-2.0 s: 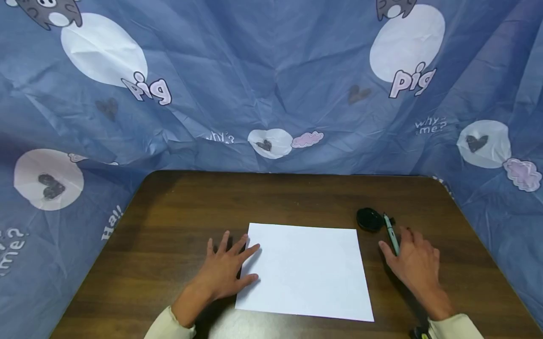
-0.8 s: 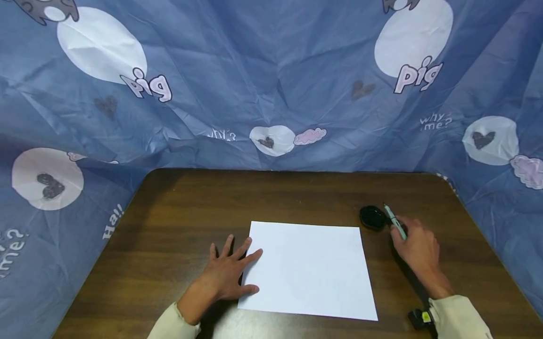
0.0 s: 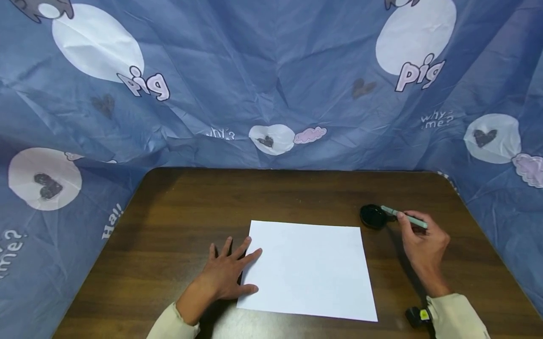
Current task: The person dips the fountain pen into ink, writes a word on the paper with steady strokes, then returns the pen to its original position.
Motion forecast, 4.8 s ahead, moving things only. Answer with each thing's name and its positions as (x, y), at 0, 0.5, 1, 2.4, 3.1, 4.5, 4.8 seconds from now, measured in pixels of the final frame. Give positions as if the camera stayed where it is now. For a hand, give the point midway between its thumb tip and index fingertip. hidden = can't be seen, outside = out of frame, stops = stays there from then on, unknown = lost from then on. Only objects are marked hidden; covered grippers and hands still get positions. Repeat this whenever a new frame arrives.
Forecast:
mint green fountain pen: (405, 218) (401, 221) (403, 226) (389, 223) (389, 224) (344, 232) (333, 236)
right hand: (394, 212) (387, 213) (380, 215) (371, 217) (371, 216) (326, 223) (314, 228)

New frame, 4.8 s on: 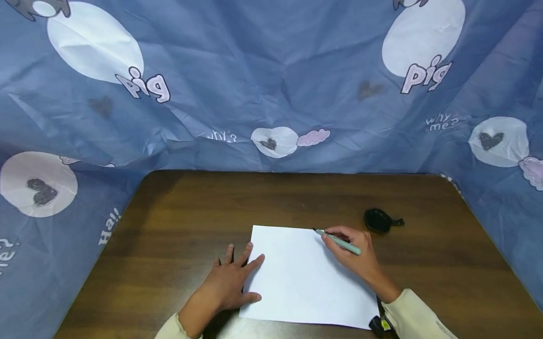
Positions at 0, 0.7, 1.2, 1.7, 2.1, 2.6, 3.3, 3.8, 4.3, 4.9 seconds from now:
mint green fountain pen: (339, 241) (309, 249) (303, 252) (303, 252) (302, 251) (306, 251) (324, 252) (336, 251) (350, 251) (363, 251)
right hand: (319, 233) (292, 244) (287, 248) (286, 249) (286, 248) (290, 248) (306, 248) (318, 247) (329, 247) (341, 246)

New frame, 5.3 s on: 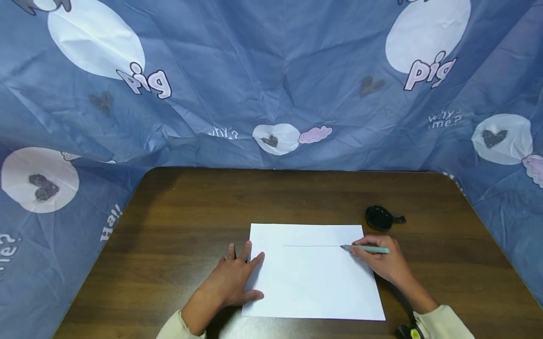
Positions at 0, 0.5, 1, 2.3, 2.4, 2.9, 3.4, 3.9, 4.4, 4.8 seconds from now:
mint green fountain pen: (366, 249) (365, 249) (366, 247) (330, 237) (331, 238) (330, 237) (330, 238) (330, 242) (325, 251) (317, 266)
right hand: (344, 244) (344, 244) (344, 242) (313, 233) (313, 233) (313, 233) (313, 235) (312, 238) (307, 248) (299, 262)

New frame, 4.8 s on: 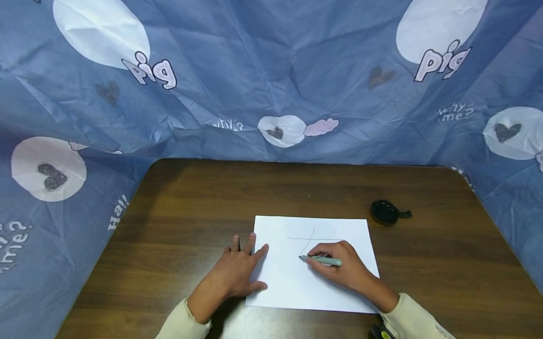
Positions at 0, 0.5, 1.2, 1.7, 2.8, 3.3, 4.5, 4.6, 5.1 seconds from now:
mint green fountain pen: (321, 260) (306, 276) (306, 271) (331, 248) (329, 248) (333, 252) (372, 283) stops
right hand: (303, 255) (288, 270) (287, 263) (313, 240) (312, 240) (315, 243) (348, 271) stops

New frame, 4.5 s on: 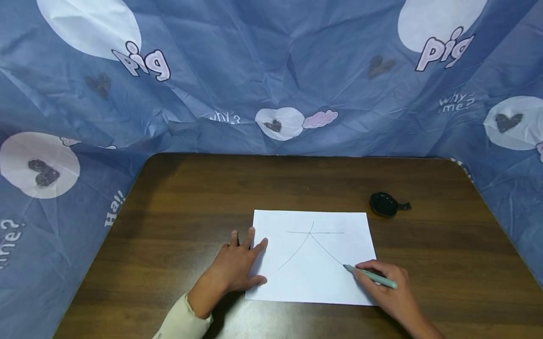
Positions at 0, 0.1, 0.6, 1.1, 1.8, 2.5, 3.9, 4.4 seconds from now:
mint green fountain pen: (371, 276) (373, 277) (373, 277) (373, 276) (385, 252) (406, 234) (407, 212) (404, 211)
right hand: (347, 264) (349, 266) (349, 266) (348, 263) (363, 240) (389, 223) (403, 216) (399, 220)

